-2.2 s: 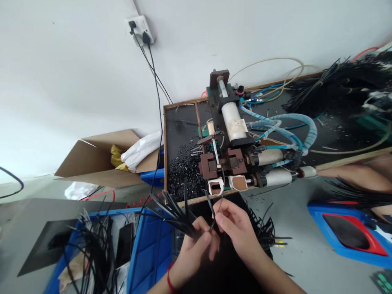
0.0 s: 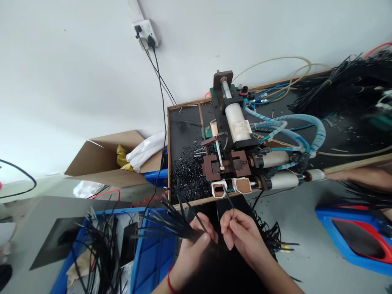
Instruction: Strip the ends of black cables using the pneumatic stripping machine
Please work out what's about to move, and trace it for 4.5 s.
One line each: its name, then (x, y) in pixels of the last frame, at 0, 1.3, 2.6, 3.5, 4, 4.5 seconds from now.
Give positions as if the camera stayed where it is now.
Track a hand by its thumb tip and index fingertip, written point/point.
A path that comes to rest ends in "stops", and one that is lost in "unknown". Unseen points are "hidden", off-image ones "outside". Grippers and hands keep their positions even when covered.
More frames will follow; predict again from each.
bundle of black cables: (184, 228) (172, 238) (178, 242) (199, 234) (193, 226) (188, 227)
black cable: hidden hidden hidden hidden (225, 212) (233, 209)
left hand: (207, 235)/(209, 237) (198, 241)/(205, 248) (205, 251)/(213, 258) (218, 250)/(222, 243) (213, 232)/(219, 232) (206, 231)/(214, 245)
right hand: (230, 220)/(226, 227) (227, 202)/(227, 209) (228, 214)/(226, 228) (237, 225)/(234, 226) (222, 224)/(213, 230) (232, 203)/(234, 219)

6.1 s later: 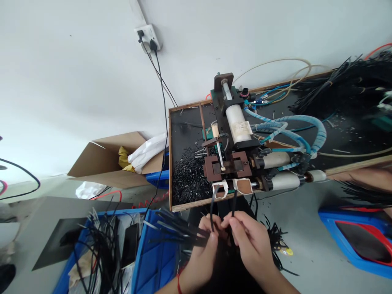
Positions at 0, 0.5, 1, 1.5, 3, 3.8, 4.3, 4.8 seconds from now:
bundle of black cables: (190, 234) (191, 231) (190, 228) (191, 232) (195, 235) (188, 228) stops
black cable: (233, 211) (234, 201) (231, 201) (233, 207) hidden hidden hidden hidden
black cable: (212, 211) (213, 209) (212, 206) (214, 211) (224, 215) (234, 219) (230, 214) (228, 213)
left hand: (212, 231)/(218, 239) (211, 232)/(216, 238) (210, 230)/(213, 238) (210, 236)/(214, 242) (217, 238)/(219, 244) (207, 225)/(214, 244) unknown
right hand: (230, 218)/(224, 229) (233, 202)/(231, 211) (231, 201)/(229, 211) (232, 201)/(235, 216) (229, 217)/(219, 208) (232, 203)/(235, 215) (230, 200)/(232, 212) (227, 201)/(229, 212)

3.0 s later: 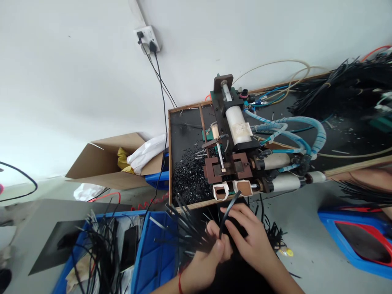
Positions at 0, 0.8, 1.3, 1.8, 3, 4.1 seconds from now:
bundle of black cables: (196, 237) (189, 230) (188, 229) (187, 227) (190, 233) (189, 238)
black cable: (225, 216) (235, 221) (231, 215) (229, 215) hidden hidden
black cable: hidden hidden hidden hidden (228, 216) (236, 213)
left hand: (218, 240)/(220, 246) (208, 226)/(215, 246) unknown
right hand: (230, 218)/(220, 210) (233, 205)/(236, 216) (231, 201)/(233, 213) (229, 202)/(230, 213) (227, 212)/(220, 224) (233, 199)/(228, 213)

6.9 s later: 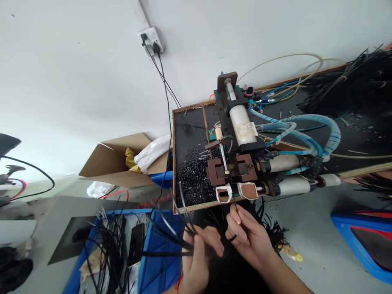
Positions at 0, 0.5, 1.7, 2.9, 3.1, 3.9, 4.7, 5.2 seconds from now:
bundle of black cables: (184, 240) (190, 237) (198, 237) (189, 236) (192, 239) (203, 244) (187, 238) (188, 236)
black cable: hidden hidden hidden hidden hidden (225, 216) (240, 219) (238, 219)
left hand: (197, 236)/(211, 245) (205, 236)/(214, 243) (212, 242)/(217, 245) (207, 232)/(221, 235) (210, 235)/(225, 238) (218, 243)/(217, 246) (204, 225)/(211, 238) (206, 226)/(211, 238)
right hand: (237, 209)/(239, 223) (237, 208)/(240, 223) (238, 210)/(239, 224) (237, 208)/(236, 220) (236, 209)/(237, 219) (223, 223)/(220, 219) (239, 202)/(240, 218) (235, 203)/(239, 219)

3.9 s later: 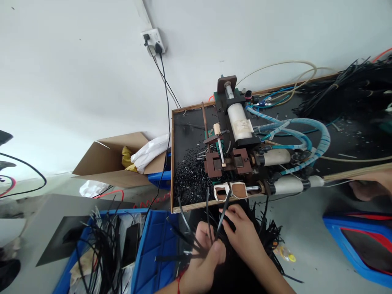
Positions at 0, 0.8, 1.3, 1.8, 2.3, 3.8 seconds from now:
bundle of black cables: (201, 242) (185, 236) (186, 234) (186, 237) (195, 240) (196, 218)
black cable: (222, 216) (238, 218) (236, 218) (235, 220) hidden hidden
black cable: hidden hidden hidden hidden (215, 213) (239, 225)
left hand: (216, 241)/(214, 244) (202, 223)/(209, 237) (204, 224)/(209, 237) (202, 228)/(209, 241) (211, 233)/(219, 244) (197, 219)/(211, 221)
right hand: (221, 222)/(218, 218) (237, 201)/(237, 216) (233, 202)/(236, 218) (231, 203)/(230, 222) (221, 223)/(212, 214) (236, 214)/(238, 231)

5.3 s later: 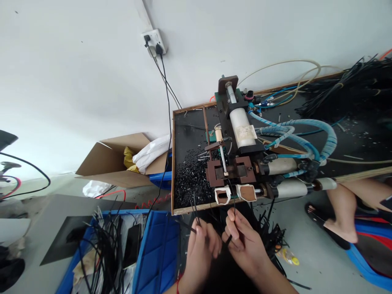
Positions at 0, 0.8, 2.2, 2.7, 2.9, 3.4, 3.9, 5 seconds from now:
bundle of black cables: (195, 222) (197, 223) (209, 237) (196, 225) (191, 227) (193, 228) hidden (194, 225)
black cable: hidden hidden (222, 225) (228, 219) (234, 218) (233, 219) (235, 219) hidden
left hand: (200, 223)/(208, 239) (197, 226)/(206, 236) (213, 242)/(213, 247) (209, 224)/(212, 229) (201, 220)/(207, 221) (204, 226)/(205, 226) unknown
right hand: (234, 213)/(232, 220) (232, 210)/(231, 216) (214, 234)/(219, 237) (226, 219)/(222, 228) (234, 209)/(230, 221) (230, 204)/(227, 211) (234, 206)/(231, 217) (235, 213)/(225, 227)

